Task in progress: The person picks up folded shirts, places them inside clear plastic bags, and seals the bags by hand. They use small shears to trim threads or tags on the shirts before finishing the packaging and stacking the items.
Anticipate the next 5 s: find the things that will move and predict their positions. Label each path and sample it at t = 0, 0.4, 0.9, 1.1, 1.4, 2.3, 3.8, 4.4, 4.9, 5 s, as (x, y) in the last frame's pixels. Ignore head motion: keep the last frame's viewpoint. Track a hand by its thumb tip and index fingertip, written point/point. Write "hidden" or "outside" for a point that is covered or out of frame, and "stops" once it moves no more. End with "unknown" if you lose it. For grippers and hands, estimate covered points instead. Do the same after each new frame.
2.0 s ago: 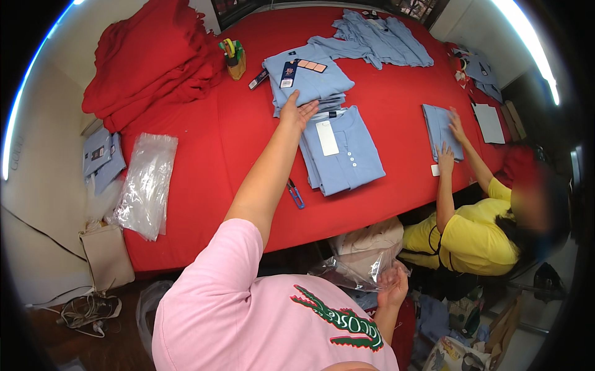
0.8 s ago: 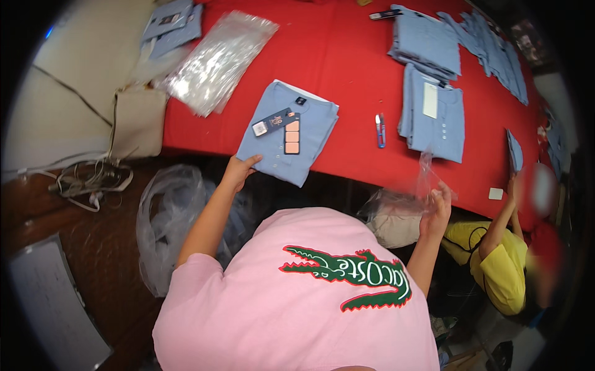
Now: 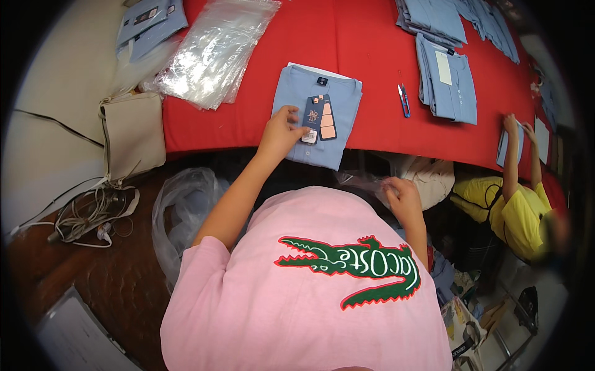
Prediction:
clear plastic bag: (363, 185) (339, 185) (314, 175) (306, 166) (300, 159) (322, 155) (302, 162) (301, 149) (312, 146) (310, 147)
left hand: (308, 131)/(297, 110) (321, 191)/(328, 183) (288, 173)/(289, 168) (274, 161)/(273, 160) (260, 148)/(260, 149) (295, 117)/(305, 123) (264, 155)/(264, 151) (269, 124)/(269, 125) (273, 128)/(271, 127) (274, 128)/(271, 126)
right hand: (386, 188)/(385, 184) (352, 185)/(351, 182) (349, 175)/(348, 171) (344, 160)/(343, 155) (341, 154)/(342, 149) (362, 137)/(354, 145) (342, 152)/(344, 150) (344, 149)/(348, 146) (351, 135)/(356, 131) (350, 135)/(355, 132)

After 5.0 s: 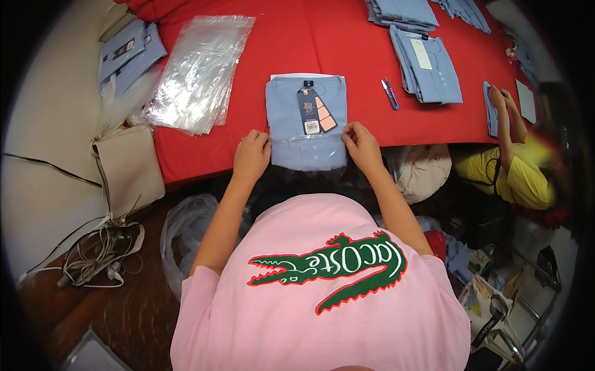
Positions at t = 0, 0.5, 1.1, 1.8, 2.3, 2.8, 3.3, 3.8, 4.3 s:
folded light blue shirt with tags: (307, 122) (305, 120) (308, 122) (308, 123) (309, 122) (311, 120) (308, 120) (310, 117) (313, 53)
clear plastic bag: (308, 156) (315, 153) (317, 155) (312, 154) (311, 144) (312, 147) (309, 140) (310, 127) (311, 64)
left hand: (269, 142)/(266, 142) (314, 127)/(310, 102) (287, 157)/(283, 150) (281, 144)/(276, 139) (280, 118)/(275, 115) (283, 125)/(279, 121) (278, 113)/(273, 109) (279, 100)/(275, 95) (275, 33)/(265, 30)
right hand: (345, 138)/(349, 133) (343, 132)/(346, 128) (345, 131)/(347, 126) (340, 130)/(343, 124) (337, 112)/(338, 100) (319, 115)/(330, 116) (339, 121)/(342, 115) (338, 96)/(342, 89) (374, 38)/(385, 32)

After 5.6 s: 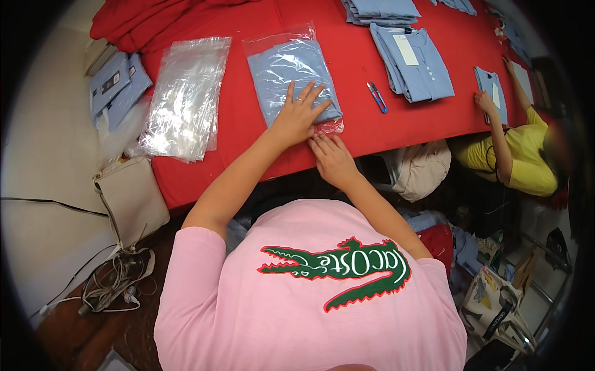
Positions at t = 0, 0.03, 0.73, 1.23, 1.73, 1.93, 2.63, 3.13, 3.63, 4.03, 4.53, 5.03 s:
left hand: (311, 122)/(326, 98) (310, 118)/(325, 95) (318, 122)/(324, 97) (320, 125)/(322, 97) (319, 123)/(322, 95) (320, 120)/(323, 95) (319, 124)/(323, 95) (321, 127)/(324, 97) (311, 131)/(314, 117) (316, 87)/(318, 65) (312, 95)/(309, 72) (274, 127)/(273, 117)
right hand: (318, 157)/(311, 139) (318, 157)/(311, 139) (325, 139)/(329, 134) (332, 139)/(334, 134) (325, 154)/(326, 145) (305, 143)/(304, 134) (290, 154)/(290, 148) (333, 156)/(339, 144) (359, 137)/(360, 123) (347, 114)/(328, 104) (329, 131)/(313, 121) (325, 89)/(317, 98)

